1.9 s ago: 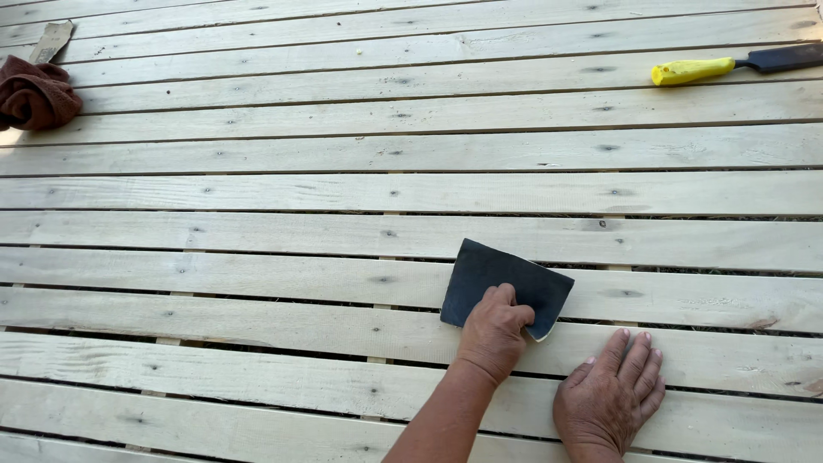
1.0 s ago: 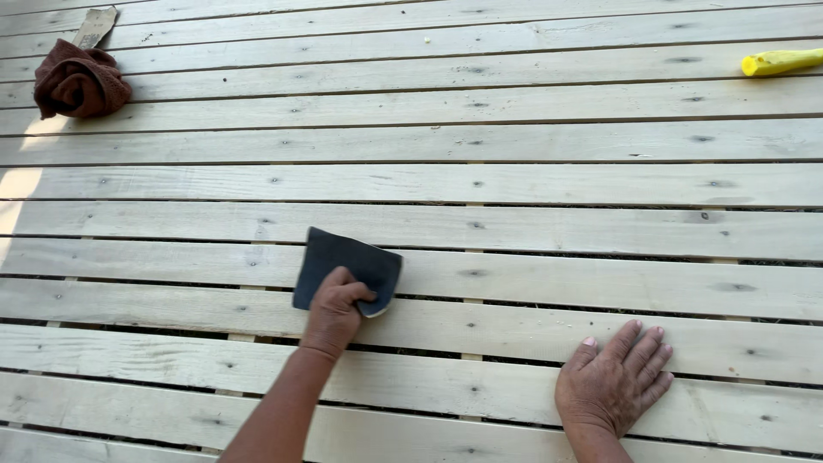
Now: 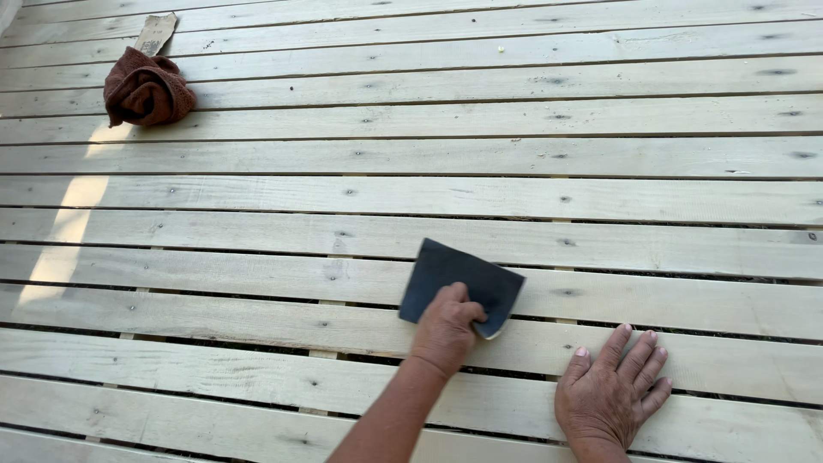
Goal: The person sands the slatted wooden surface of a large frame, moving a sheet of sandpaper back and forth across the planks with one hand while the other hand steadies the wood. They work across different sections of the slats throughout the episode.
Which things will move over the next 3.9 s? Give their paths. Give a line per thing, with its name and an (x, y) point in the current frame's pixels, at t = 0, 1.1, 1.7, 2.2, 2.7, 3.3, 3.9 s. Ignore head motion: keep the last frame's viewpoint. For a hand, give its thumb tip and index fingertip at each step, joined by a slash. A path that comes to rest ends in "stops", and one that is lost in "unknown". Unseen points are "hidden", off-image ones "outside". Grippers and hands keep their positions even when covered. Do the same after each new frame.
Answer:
dark sandpaper sheet: (462, 279) (472, 276) (462, 286) (453, 299) (387, 296) (339, 292) (330, 286)
left hand: (470, 318)/(482, 319) (505, 315)/(517, 314) (503, 325)/(506, 328) (509, 325)/(517, 319) (434, 322)/(444, 324) (385, 313)/(397, 314) (366, 311)/(378, 315)

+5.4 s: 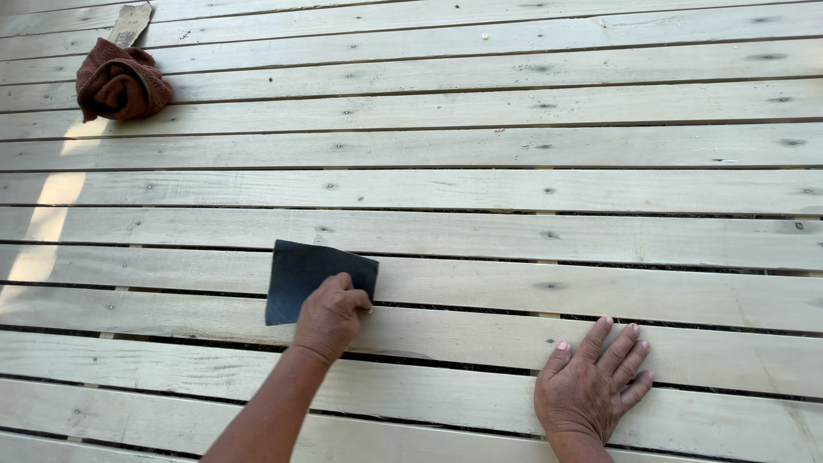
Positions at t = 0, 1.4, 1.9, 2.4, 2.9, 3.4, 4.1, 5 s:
dark sandpaper sheet: (318, 275) (377, 281) (386, 288) (366, 274) (347, 275) (371, 273) (391, 275) (455, 283)
left hand: (355, 304)/(365, 308) (417, 308)/(418, 315) (408, 318)/(427, 315) (399, 305)/(407, 312) (378, 304)/(386, 309) (402, 306)/(409, 315) (419, 309)/(432, 313) (481, 317)/(489, 323)

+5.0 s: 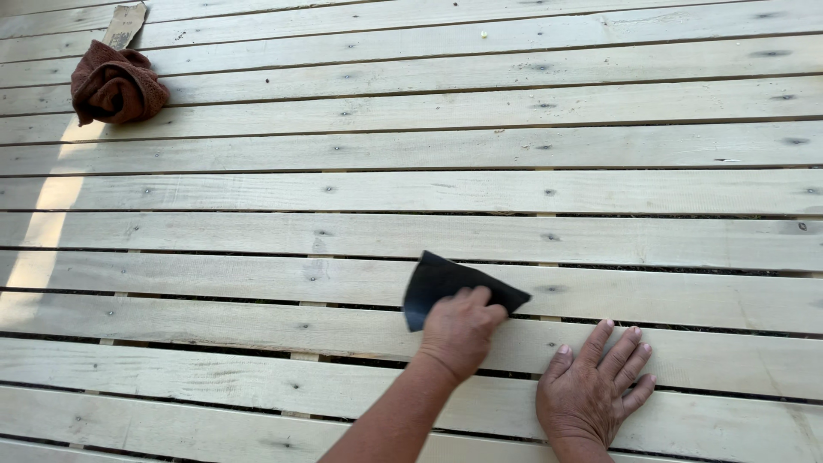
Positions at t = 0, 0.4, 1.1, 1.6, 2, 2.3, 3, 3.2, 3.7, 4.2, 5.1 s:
dark sandpaper sheet: (457, 284) (300, 278) (370, 278) (438, 284) (506, 279) (500, 278) (505, 295) (504, 298) (494, 298) (506, 296) (515, 309)
left hand: (482, 319)/(491, 324) (330, 308)/(340, 310) (396, 305)/(409, 310) (463, 315)/(477, 317) (527, 314)/(542, 321) (526, 312)/(537, 319) (556, 322)/(559, 320) (555, 323)/(557, 328) (565, 321)/(566, 324) (570, 324)/(569, 318) (578, 342)/(581, 342)
right hand: (564, 350)/(613, 324) (563, 349)/(612, 323) (555, 345)/(604, 318) (622, 348)/(663, 316) (631, 348)/(671, 314) (637, 349)/(674, 314) (692, 343)/(733, 308) stops

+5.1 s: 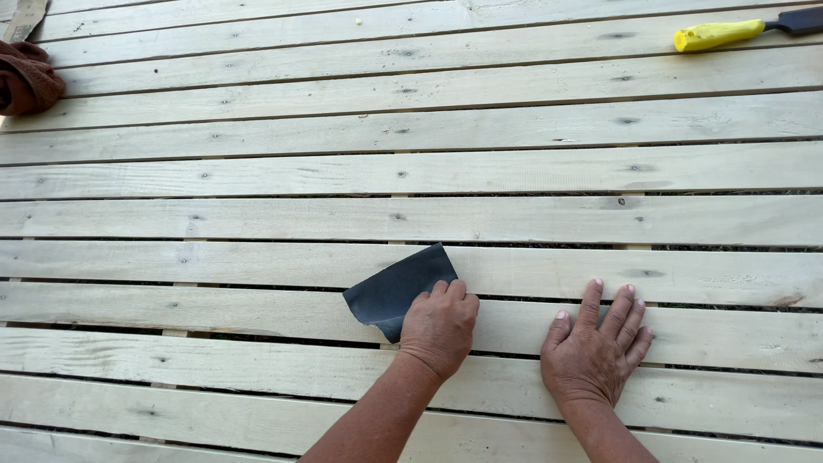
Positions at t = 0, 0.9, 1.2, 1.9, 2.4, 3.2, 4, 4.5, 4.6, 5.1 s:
dark sandpaper sheet: (401, 287) (401, 281) (390, 293) (440, 274) (458, 273) (366, 272) (410, 255) (431, 264) (475, 269) (470, 270)
left hand: (459, 317)/(462, 317) (444, 323)/(446, 314) (434, 315)/(437, 309) (483, 304)/(483, 305) (500, 304)/(502, 306) (411, 299)/(418, 306) (449, 292)/(450, 300) (468, 304)/(460, 310) (516, 311)/(510, 316) (511, 312)/(504, 319)
right hand: (563, 316)/(602, 283) (442, 272)/(458, 225) (438, 284)/(433, 282) (591, 316)/(620, 285) (588, 317)/(618, 286) (582, 319)/(612, 288) stops

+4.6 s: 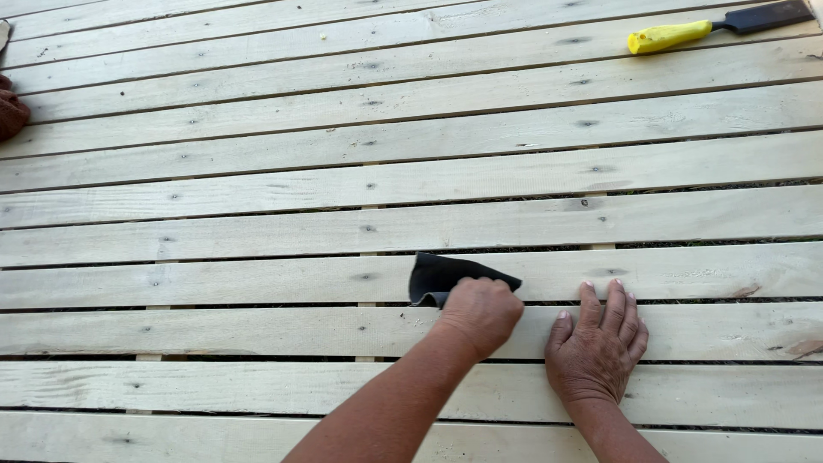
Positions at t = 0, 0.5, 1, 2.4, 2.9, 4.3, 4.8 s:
dark sandpaper sheet: (458, 274) (453, 275) (450, 276) (372, 270) (358, 270) (495, 272) (458, 277)
left hand: (500, 314)/(495, 319) (496, 315)/(489, 322) (488, 319)/(481, 324) (415, 305)/(412, 313) (398, 303)/(401, 308) (532, 309)/(533, 313) (495, 309)/(495, 312)
right hand: (563, 317)/(590, 285) (564, 317)/(591, 285) (564, 317)/(590, 285) (567, 317)/(594, 284) (567, 317)/(594, 284) (585, 322)/(590, 284) (581, 323)/(587, 284)

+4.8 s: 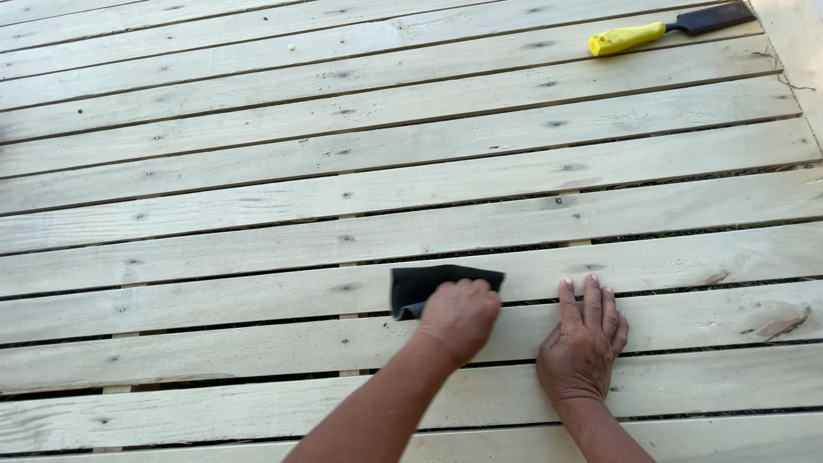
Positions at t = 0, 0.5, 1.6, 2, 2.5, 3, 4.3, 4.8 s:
dark sandpaper sheet: (441, 282) (413, 280) (414, 278) (482, 259) (495, 272) (506, 276) (547, 258) (547, 272)
left hand: (480, 311)/(480, 314) (450, 310)/(455, 314) (457, 304)/(467, 305) (521, 291)/(526, 299) (516, 283)/(530, 286) (537, 312)/(551, 309) (598, 297)/(597, 297) (587, 303)/(593, 303)
right hand: (564, 320)/(567, 281) (554, 318)/(582, 275) (707, 334)/(751, 305) (706, 333)/(747, 303) (707, 335)/(751, 304) (705, 338)/(748, 305) (701, 342)/(747, 310) (702, 344)/(751, 311)

